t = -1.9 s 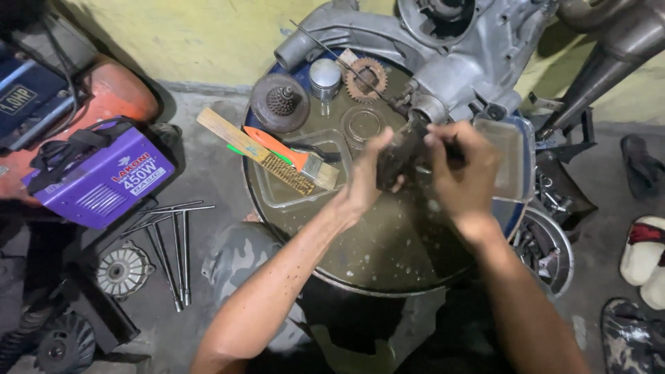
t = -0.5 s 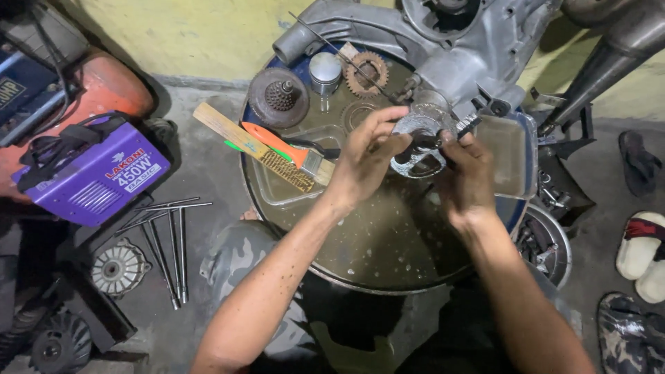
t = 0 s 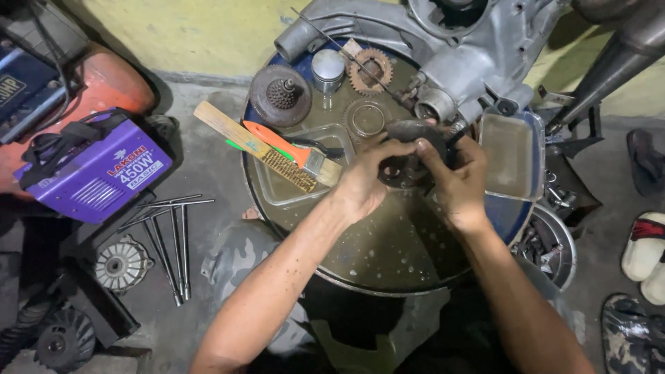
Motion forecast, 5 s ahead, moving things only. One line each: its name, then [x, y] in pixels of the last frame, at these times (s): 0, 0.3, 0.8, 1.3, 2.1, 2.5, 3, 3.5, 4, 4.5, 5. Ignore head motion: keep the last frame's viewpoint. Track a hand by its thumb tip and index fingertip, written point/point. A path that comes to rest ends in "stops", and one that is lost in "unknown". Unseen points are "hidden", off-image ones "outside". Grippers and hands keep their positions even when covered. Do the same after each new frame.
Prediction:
dark round metal clutch plate with gear hub: [409, 154] [415, 164] [403, 160] [392, 145] [389, 153] [399, 168] [404, 174] [404, 175] [394, 175] [404, 173] [394, 175]
small black cleaning brush: [456, 136] [456, 137] [455, 132] [433, 191] [408, 214] [441, 158] [436, 151] [437, 152] [410, 166] [432, 150] [412, 167]
left hand: [423, 141]/[406, 131] [434, 148]/[432, 139] [406, 133]/[407, 138] [391, 132]/[403, 111] [372, 109]/[416, 120] [394, 129]/[437, 134] [404, 138]/[433, 146] [413, 138]/[423, 159] [401, 142]/[412, 161] [412, 137]/[422, 159] [404, 142]/[413, 164]
right hand: [421, 135]/[422, 135] [433, 128]/[426, 138] [430, 132]/[433, 127] [431, 199]/[418, 181] [419, 231]/[409, 216] [440, 173]/[442, 159] [424, 159]/[427, 149] [427, 152]/[436, 153] [400, 172]/[400, 174] [416, 151]/[426, 151] [406, 175]/[405, 174]

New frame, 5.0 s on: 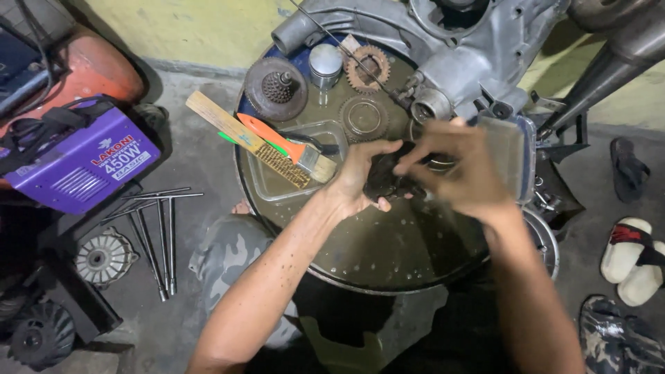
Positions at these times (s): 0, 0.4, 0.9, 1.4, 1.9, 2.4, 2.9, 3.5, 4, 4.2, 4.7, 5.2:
dark round metal clutch plate with gear hub: [389, 173] [399, 174] [398, 175] [394, 178] [406, 176] [404, 173] [397, 187] [394, 179] [393, 181] [392, 176] [389, 174] [384, 190]
small black cleaning brush: [407, 166] [429, 151] [418, 157] [415, 166] [444, 149] [437, 141] [462, 131] [417, 168] [416, 166] [408, 163] [412, 166] [433, 205]
left hand: [399, 141]/[408, 163] [407, 137]/[414, 159] [411, 141]/[425, 158] [406, 143]/[417, 163] [407, 135]/[421, 153] [394, 151]/[416, 129] [386, 146]/[431, 152] [391, 163]/[397, 174] [391, 167]/[388, 169] [402, 181]/[402, 175] [400, 185]/[401, 181] [392, 195]/[397, 175]
right hand: [401, 174]/[401, 173] [424, 153]/[429, 155] [414, 160]/[417, 161] [402, 172]/[406, 170] [425, 147]/[437, 147] [413, 144]/[425, 141] [439, 127]/[441, 128] [405, 185]/[398, 151] [409, 163]/[404, 175] [402, 162]/[401, 172] [404, 174]/[394, 180] [443, 216]/[438, 207]

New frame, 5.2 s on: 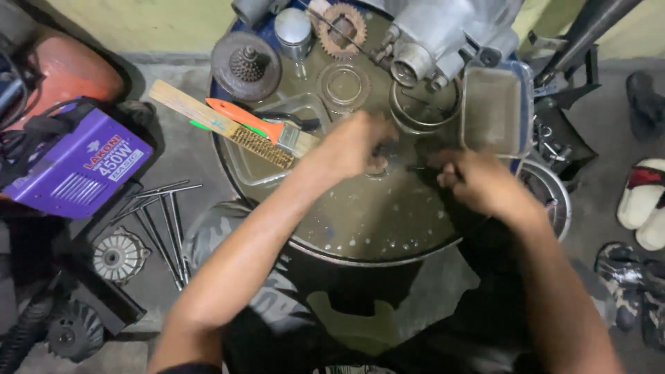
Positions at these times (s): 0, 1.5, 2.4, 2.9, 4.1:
dark round metal clutch plate with gear hub: [378, 158] [366, 142] [367, 135] stops
small black cleaning brush: [432, 168] [414, 134] [400, 132] [415, 130] [408, 124]
left hand: [387, 162]/[391, 140] [374, 143]/[377, 129] [374, 140]/[376, 122] [372, 144]/[375, 126] [381, 130]/[375, 123]
right hand: [443, 179]/[438, 170] [425, 128]/[424, 135] [403, 128]/[416, 125] [430, 127]/[443, 122] [417, 125]/[430, 129]

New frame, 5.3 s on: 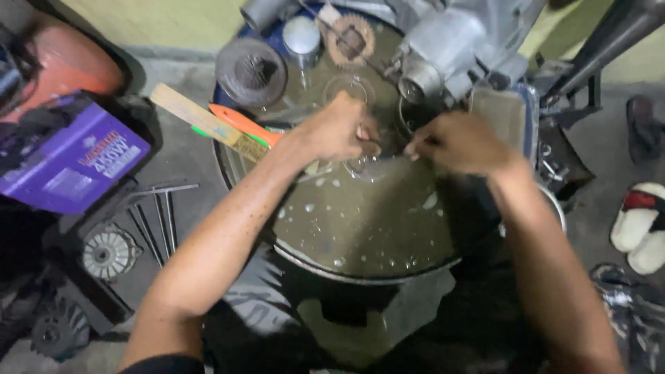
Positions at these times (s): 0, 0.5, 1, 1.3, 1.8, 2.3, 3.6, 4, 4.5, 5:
small black cleaning brush: [401, 156] [404, 153] [400, 159] [390, 160] [396, 155] [395, 155] [388, 165] [400, 157] [380, 158] [417, 150]
left hand: [360, 147]/[373, 145] [376, 152]/[374, 145] [373, 151]/[373, 148] [371, 154]/[370, 148] [382, 166]/[381, 148] [374, 166]/[379, 149] [374, 163]/[377, 144] stops
right hand: [411, 154]/[413, 159] [410, 156]/[402, 157] [412, 160]/[401, 161] [404, 163]/[394, 160] [384, 163]/[380, 165] [426, 157]/[420, 160] [410, 169]/[407, 178] [422, 167]/[419, 172] [401, 162]/[397, 169] [441, 143]/[440, 151]

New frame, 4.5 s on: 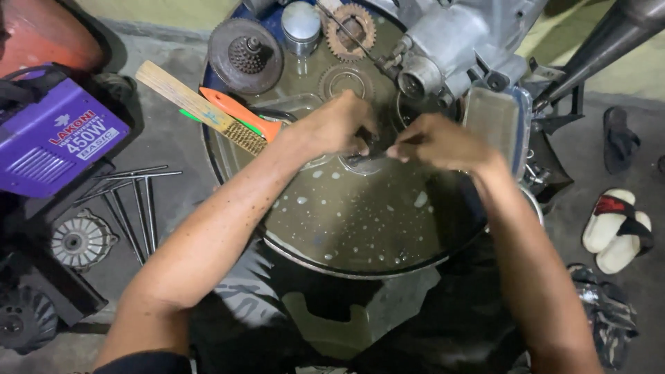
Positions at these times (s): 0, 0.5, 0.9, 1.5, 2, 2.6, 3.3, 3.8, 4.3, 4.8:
small black cleaning brush: [380, 156] [417, 150] [404, 152] [412, 155] [387, 164] [390, 163] [386, 167] [399, 190] [404, 154] [393, 154]
left hand: [373, 160]/[378, 138] [370, 156]/[377, 132] [373, 158]/[373, 138] [376, 159]/[373, 140] [373, 164]/[377, 138] [371, 168]/[378, 138] [373, 167]/[379, 136] [364, 158]/[375, 135] [366, 159]/[366, 137] [357, 145]/[359, 144]
right hand: [401, 161]/[397, 168] [441, 144]/[439, 152] [423, 156]/[420, 158] [441, 160]/[434, 167] [406, 157]/[402, 159] [406, 159]/[403, 159] [403, 165]/[398, 167] [414, 188]/[412, 193] [418, 153]/[417, 158] [408, 154]/[407, 150]

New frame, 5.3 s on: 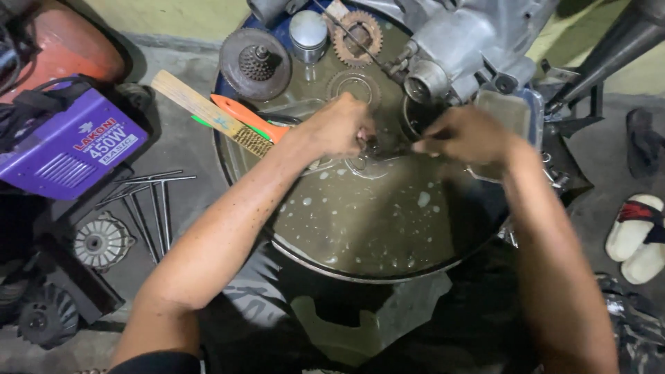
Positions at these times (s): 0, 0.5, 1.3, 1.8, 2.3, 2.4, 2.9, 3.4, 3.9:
dark round metal clutch plate with gear hub: [369, 153] [370, 153] [372, 158] [373, 165] [374, 163] [373, 163] [381, 165] stops
small black cleaning brush: [403, 152] [379, 161] [394, 166] [431, 168] [424, 170] [426, 169] [431, 169] [430, 175] [437, 177]
left hand: [358, 143]/[360, 143] [363, 148]/[363, 143] [389, 155]/[371, 141] [391, 143]/[368, 151] [385, 141]/[362, 134] [369, 129]/[373, 132] [396, 140]/[373, 152] [392, 140]/[383, 151] [390, 149]/[367, 154]
right hand: [423, 151]/[423, 152] [397, 157]/[395, 165] [407, 168]/[411, 163] [444, 169]/[450, 178] [437, 166]/[443, 165] [441, 166]/[444, 166] [449, 168]/[452, 174] [447, 174]/[451, 181] [454, 178]/[452, 179]

